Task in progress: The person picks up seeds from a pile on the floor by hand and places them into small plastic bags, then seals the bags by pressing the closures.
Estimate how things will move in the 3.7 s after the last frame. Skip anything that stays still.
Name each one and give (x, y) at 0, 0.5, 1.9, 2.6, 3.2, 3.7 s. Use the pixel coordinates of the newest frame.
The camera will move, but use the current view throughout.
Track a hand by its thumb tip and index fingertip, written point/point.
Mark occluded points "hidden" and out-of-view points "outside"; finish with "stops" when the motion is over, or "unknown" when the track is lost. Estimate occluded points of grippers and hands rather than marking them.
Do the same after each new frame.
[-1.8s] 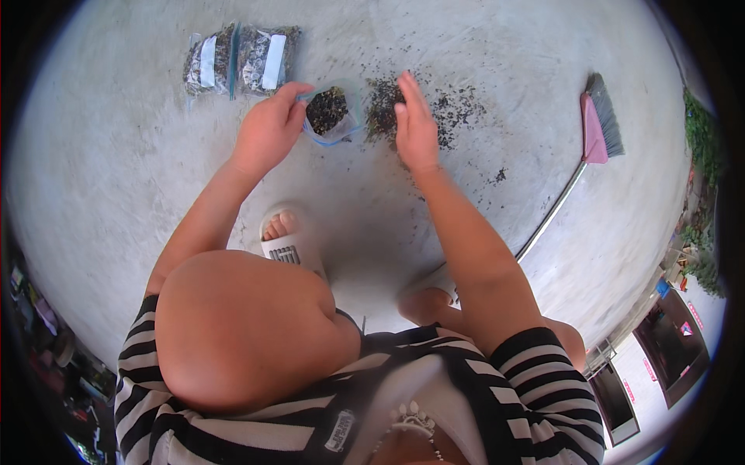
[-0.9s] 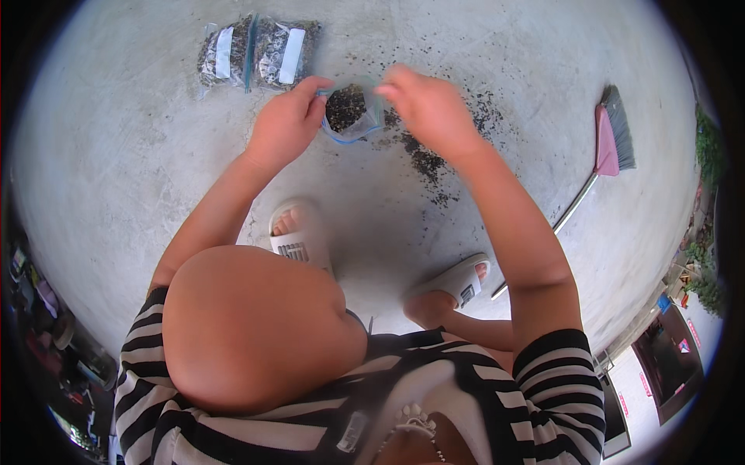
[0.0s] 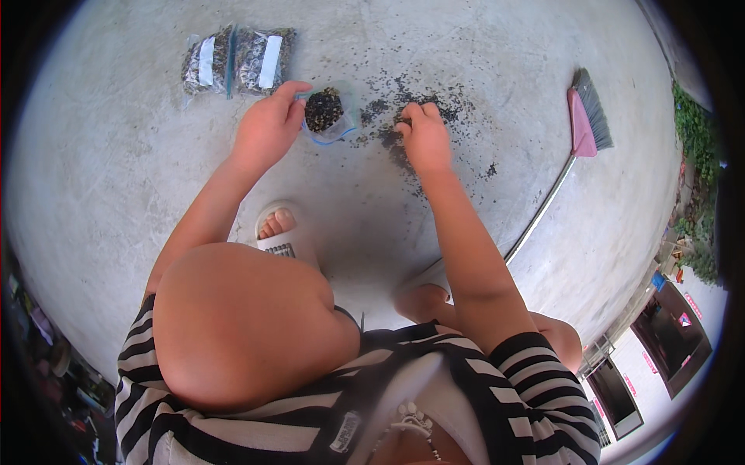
pile of loose dark seeds: (402, 120) (425, 113) (425, 113) (392, 110) (385, 112) (435, 117)
left hand: (301, 101)/(306, 88) (304, 101)/(308, 88) (295, 97)/(293, 94) (290, 103)/(290, 102) (297, 99)/(297, 97) (289, 97)/(291, 96)
right hand: (398, 125)/(409, 112) (348, 106)/(343, 94) (455, 149)/(481, 137) (412, 99)/(426, 79) (387, 93)/(397, 92) (366, 113)/(369, 97)

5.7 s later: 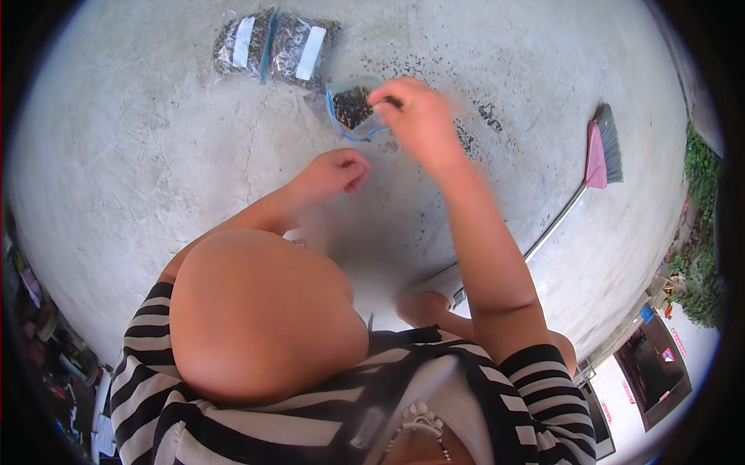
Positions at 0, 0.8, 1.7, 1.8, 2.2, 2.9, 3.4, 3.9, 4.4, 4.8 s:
pile of loose dark seeds: (466, 134) (411, 120) (457, 133) (457, 133) (417, 121) (455, 132) (434, 125) (436, 120) (463, 139) (463, 139)
left hand: (360, 165)/(368, 168) (363, 163)/(372, 158) (361, 162)/(371, 159) (361, 163)/(371, 160) (362, 162)/(371, 158) (355, 161)/(365, 158) (371, 155)/(375, 144) stops
right hand: (391, 105)/(386, 97) (419, 130)/(421, 104) (379, 107)/(366, 98) (381, 108)/(369, 100) (412, 139)/(422, 118) (373, 114)/(365, 99) (398, 130)/(392, 107) (399, 139)/(392, 124) (384, 102)/(381, 93) (443, 104)/(439, 87)

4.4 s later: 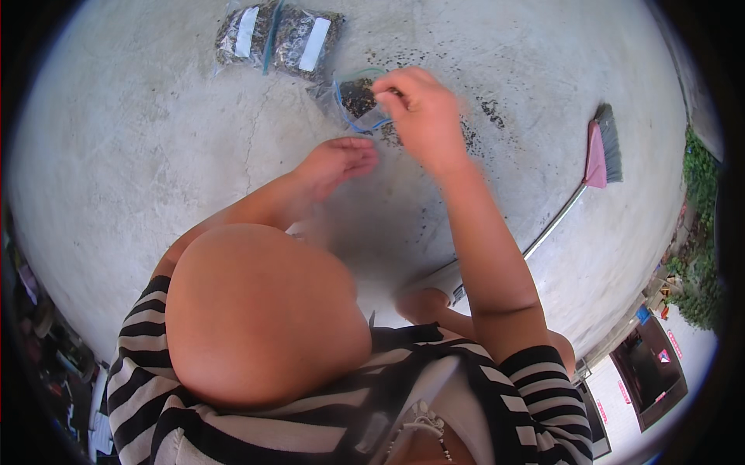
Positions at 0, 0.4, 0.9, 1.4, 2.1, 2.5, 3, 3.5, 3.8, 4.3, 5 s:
clear zip bag with blue seal: (357, 100) (357, 100) (357, 100) (357, 100) (357, 100) (357, 100) (357, 100) (357, 100) (357, 100) (342, 116) (298, 142)
pile of loose dark seeds: (467, 134) (467, 134) (417, 134) (404, 135) (418, 130) (441, 125) (406, 134) (420, 126) (420, 126) (422, 132) (411, 120)
right hand: (388, 95)/(386, 86) (446, 100)/(442, 83) (420, 151)/(431, 126) (417, 127)/(413, 120) (417, 157)/(427, 136) (390, 131)/(394, 106) (407, 116)/(405, 110) (446, 116)/(454, 99) (487, 122)/(511, 112) (358, 147)/(369, 110) (348, 142)/(353, 99)

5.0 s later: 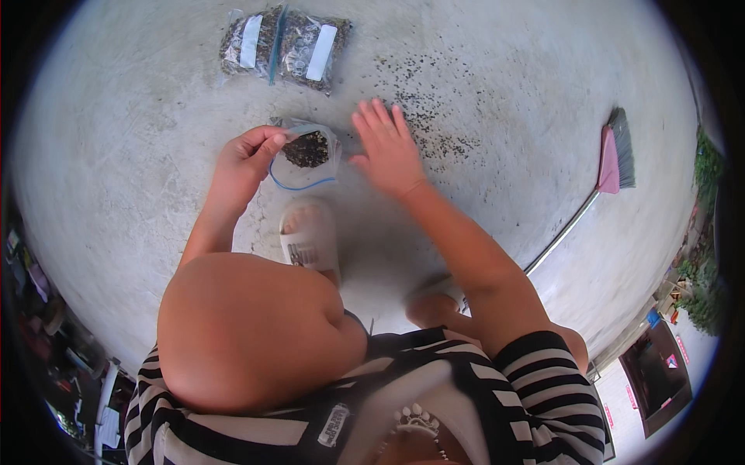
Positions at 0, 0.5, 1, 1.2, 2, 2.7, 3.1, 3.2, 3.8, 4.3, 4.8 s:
clear zip bag with blue seal: (305, 155) (305, 144) (309, 141) (309, 140) (309, 138) (314, 136) (303, 139) (319, 135) stops
pile of loose dark seeds: (421, 128) (425, 121) (388, 141) (383, 135) (425, 136) (388, 141) (410, 135) (410, 135) (388, 137) (391, 149) (398, 140)
left hand: (279, 132)/(290, 134) (280, 125)/(288, 124) (287, 119)/(292, 118) (287, 116)/(292, 116) (296, 107)/(299, 107) (299, 109)/(301, 109) (295, 108)/(301, 109) (295, 109)/(300, 109) (296, 108)/(301, 110) (304, 108)/(308, 108) (305, 108)/(309, 108)
right hand: (357, 149)/(362, 105) (370, 131)/(371, 97) (397, 148)/(392, 123) (380, 155)/(370, 136) (349, 143)/(335, 132) (396, 153)/(393, 146) (325, 143)/(314, 132) (381, 121)/(375, 108) (394, 153)/(385, 145) (394, 139)/(394, 122) (401, 165)/(397, 157)

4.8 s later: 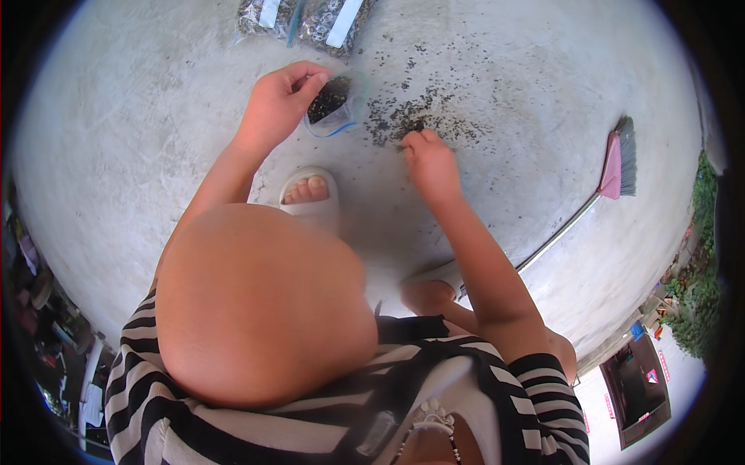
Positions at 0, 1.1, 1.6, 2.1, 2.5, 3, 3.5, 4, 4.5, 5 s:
clear zip bag with blue seal: (334, 103) (335, 102) (333, 104) (332, 98) (332, 98) (332, 98) (332, 98) (361, 97) (374, 88) (362, 90)
pile of loose dark seeds: (410, 120) (417, 114) (447, 120) (447, 120) (390, 135) (406, 110) (391, 131) stops
left hand: (322, 75)/(325, 77) (322, 73)/(324, 75) (323, 74)/(324, 77) (297, 118)/(298, 119) (369, 154)/(381, 123) (331, 158)/(337, 156) (317, 77)/(308, 63) (313, 82)/(316, 83) (320, 89)/(320, 79) (320, 95)/(310, 85)
right hand: (410, 145)/(407, 137) (385, 137)/(384, 120) (371, 107)/(369, 98) (427, 166)/(431, 153) (393, 147)/(395, 127) (396, 141)/(389, 128) (361, 108)/(374, 97) (410, 104)/(405, 86) (425, 90)/(423, 78) (417, 97)/(418, 93)

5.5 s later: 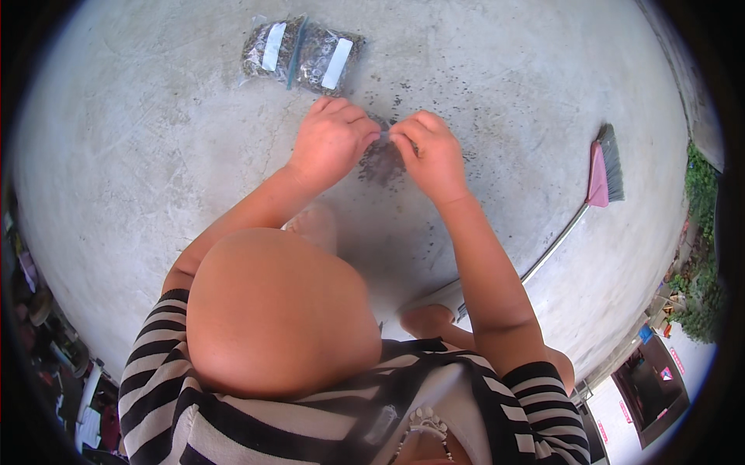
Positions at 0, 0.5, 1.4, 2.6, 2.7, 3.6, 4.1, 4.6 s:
clear zip bag with blue seal: (382, 142) (380, 145) (370, 128) (362, 119) (363, 119) (381, 119) (384, 118) (389, 114)
left hand: (372, 135)/(372, 129) (363, 130)/(361, 128) (348, 118)/(347, 114) (347, 112)/(348, 107) (347, 111)/(346, 105) (366, 103)/(366, 100) (370, 105)/(370, 103) (364, 98)/(366, 94)
right hand: (397, 132)/(398, 130) (394, 126)/(394, 126) (385, 117)/(387, 114) (375, 114)/(380, 112) (377, 113)/(382, 111) (393, 106)/(396, 103) (394, 104)/(397, 101) (417, 109)/(420, 103)

